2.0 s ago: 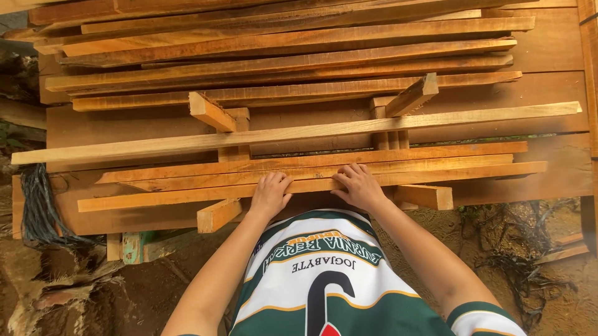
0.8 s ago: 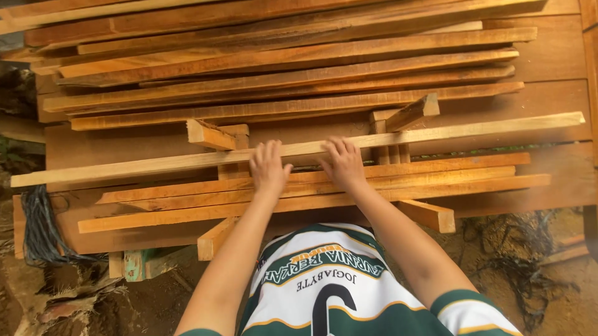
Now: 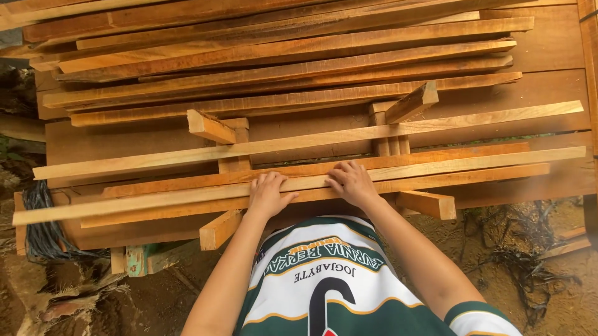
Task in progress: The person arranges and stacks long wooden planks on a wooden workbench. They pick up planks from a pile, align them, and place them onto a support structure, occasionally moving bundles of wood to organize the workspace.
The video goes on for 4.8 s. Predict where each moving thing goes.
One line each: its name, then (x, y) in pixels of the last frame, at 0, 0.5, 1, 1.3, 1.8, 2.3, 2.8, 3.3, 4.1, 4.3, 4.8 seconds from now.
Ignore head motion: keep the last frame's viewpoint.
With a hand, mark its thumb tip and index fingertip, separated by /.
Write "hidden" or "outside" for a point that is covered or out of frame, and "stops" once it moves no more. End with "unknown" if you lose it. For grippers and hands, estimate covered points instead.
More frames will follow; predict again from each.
long pale wooden plank: (308, 140) (308, 140) (308, 140) (308, 140) (308, 140) (308, 140) (308, 140) (308, 140) (306, 164) stops
left hand: (293, 194)/(285, 179) (295, 197)/(289, 178) (289, 197)/(285, 185) (295, 195)/(288, 177) (298, 198)/(287, 177) (298, 204)/(289, 176) (299, 200)/(297, 173) (309, 192)/(295, 176) (290, 174)/(287, 162) (296, 184)/(286, 165) (296, 183)/(285, 161)
right hand: (329, 181)/(330, 173) (326, 185)/(329, 173) (326, 192)/(329, 179) (319, 186)/(322, 174) (319, 184)/(321, 173) (316, 182)/(321, 172) (305, 174)/(325, 163) (311, 160)/(320, 151) (325, 169)/(324, 156) (324, 171)/(324, 161) (309, 164)/(321, 162)

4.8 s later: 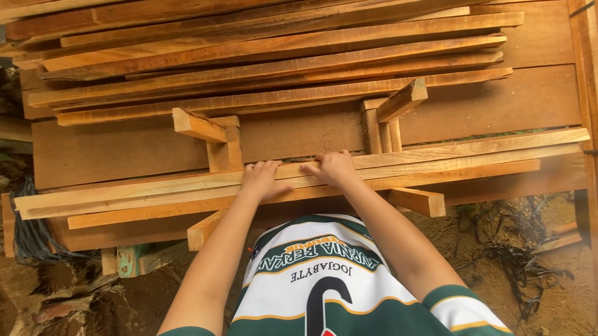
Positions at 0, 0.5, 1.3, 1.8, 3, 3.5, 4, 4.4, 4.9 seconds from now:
left hand: (290, 186)/(280, 163) (302, 194)/(283, 158) (292, 191)/(278, 163) (290, 187)/(281, 168) (288, 190)/(279, 169) (297, 210)/(281, 160) (294, 205)/(284, 165) (294, 204)/(285, 165) (289, 207)/(285, 167)
right hand: (303, 167)/(316, 164) (296, 174)/(322, 172) (306, 184)/(312, 168) (305, 177)/(304, 164) (302, 177)/(307, 164) (298, 167)/(303, 163) (288, 157)/(315, 168) (287, 159)/(312, 170) (315, 206)/(310, 162)

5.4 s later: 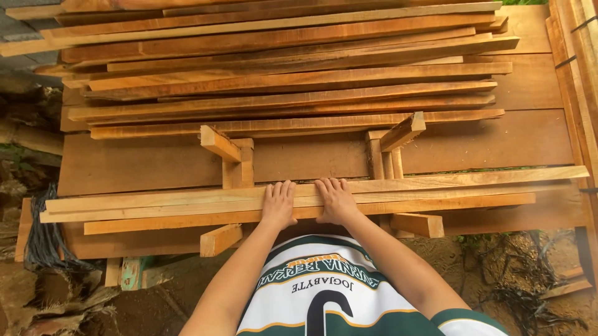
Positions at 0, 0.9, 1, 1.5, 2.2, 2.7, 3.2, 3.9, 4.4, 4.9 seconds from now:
long yellowish wooden plank: (248, 21) (248, 21) (248, 21) (248, 21) (274, 42) (296, 70) (315, 145) (307, 205) (303, 214) (306, 213)
left hand: (293, 223)/(291, 184) (303, 175)/(289, 176) (296, 165)/(289, 167) (261, 39)/(245, 27) (250, 54)/(236, 42) (279, 84)/(263, 83) (318, 154)/(298, 147) (296, 215)/(291, 196) (291, 226)/(289, 208) (289, 223)/(289, 208)
right hand: (319, 221)/(317, 181) (309, 182)/(320, 183) (310, 164)/(319, 167) (310, 38)/(321, 19) (302, 59)/(318, 48) (349, 83)/(361, 73) (328, 153)/(335, 144) (328, 214)/(331, 199) (332, 224)/(332, 208) (335, 220)/(334, 204)

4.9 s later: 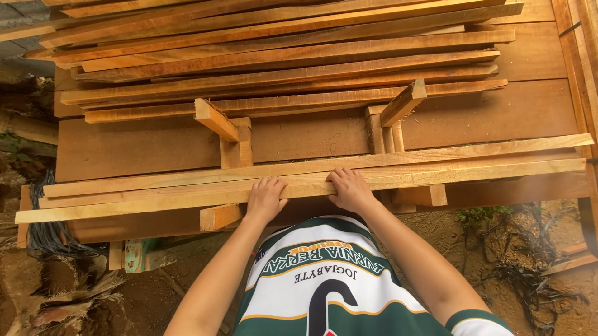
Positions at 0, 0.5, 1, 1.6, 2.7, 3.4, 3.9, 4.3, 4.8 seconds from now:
left hand: (284, 201)/(284, 186) (285, 201)/(284, 186) (284, 201)/(285, 185) (295, 199)/(287, 183) (292, 196)/(289, 181) (294, 199)/(294, 182) (296, 199)/(295, 183) (293, 199)/(293, 184) (307, 195)/(299, 185)
right hand: (332, 198)/(330, 181) (321, 198)/(325, 182) (326, 198)/(324, 181) (318, 194)/(324, 181) (319, 193)/(325, 180) (319, 197)/(320, 182) (306, 160)/(324, 162) (303, 159)/(323, 164) (301, 154)/(322, 161)

